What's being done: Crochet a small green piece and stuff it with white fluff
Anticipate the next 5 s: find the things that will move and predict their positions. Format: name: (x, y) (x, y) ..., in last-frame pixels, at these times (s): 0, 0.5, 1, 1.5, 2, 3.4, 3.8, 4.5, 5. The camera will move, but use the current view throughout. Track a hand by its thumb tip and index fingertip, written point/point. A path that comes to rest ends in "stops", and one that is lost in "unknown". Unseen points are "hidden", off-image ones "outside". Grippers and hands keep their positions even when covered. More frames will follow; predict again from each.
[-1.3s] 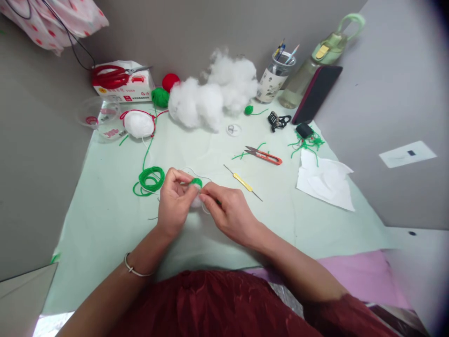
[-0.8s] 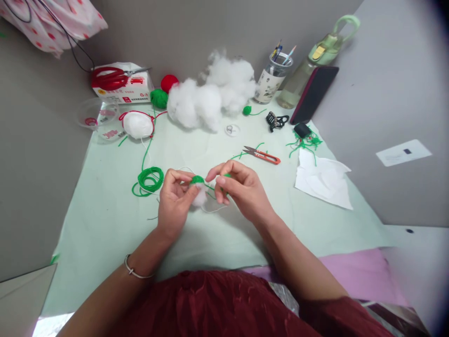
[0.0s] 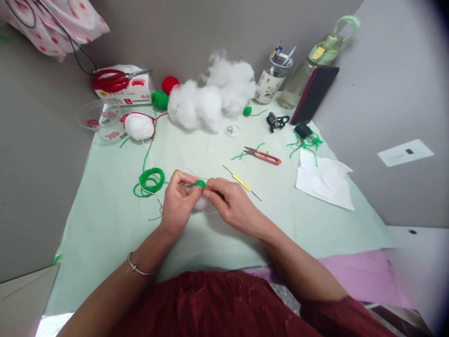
left hand: (206, 186)/(192, 184) (205, 182)/(198, 184) (208, 185)/(192, 186) (205, 184)/(195, 182) (202, 184)/(195, 183) (202, 182)/(195, 183) (202, 186)/(195, 180) (205, 184)/(204, 178) (203, 184)/(195, 179)
right hand: (206, 191)/(209, 202) (209, 183)/(217, 190) (196, 187)/(212, 200) (201, 183)/(211, 195) (202, 186)/(212, 196) (205, 186)/(218, 195) (205, 192)/(208, 203) (206, 184)/(212, 194) (203, 189)/(208, 200)

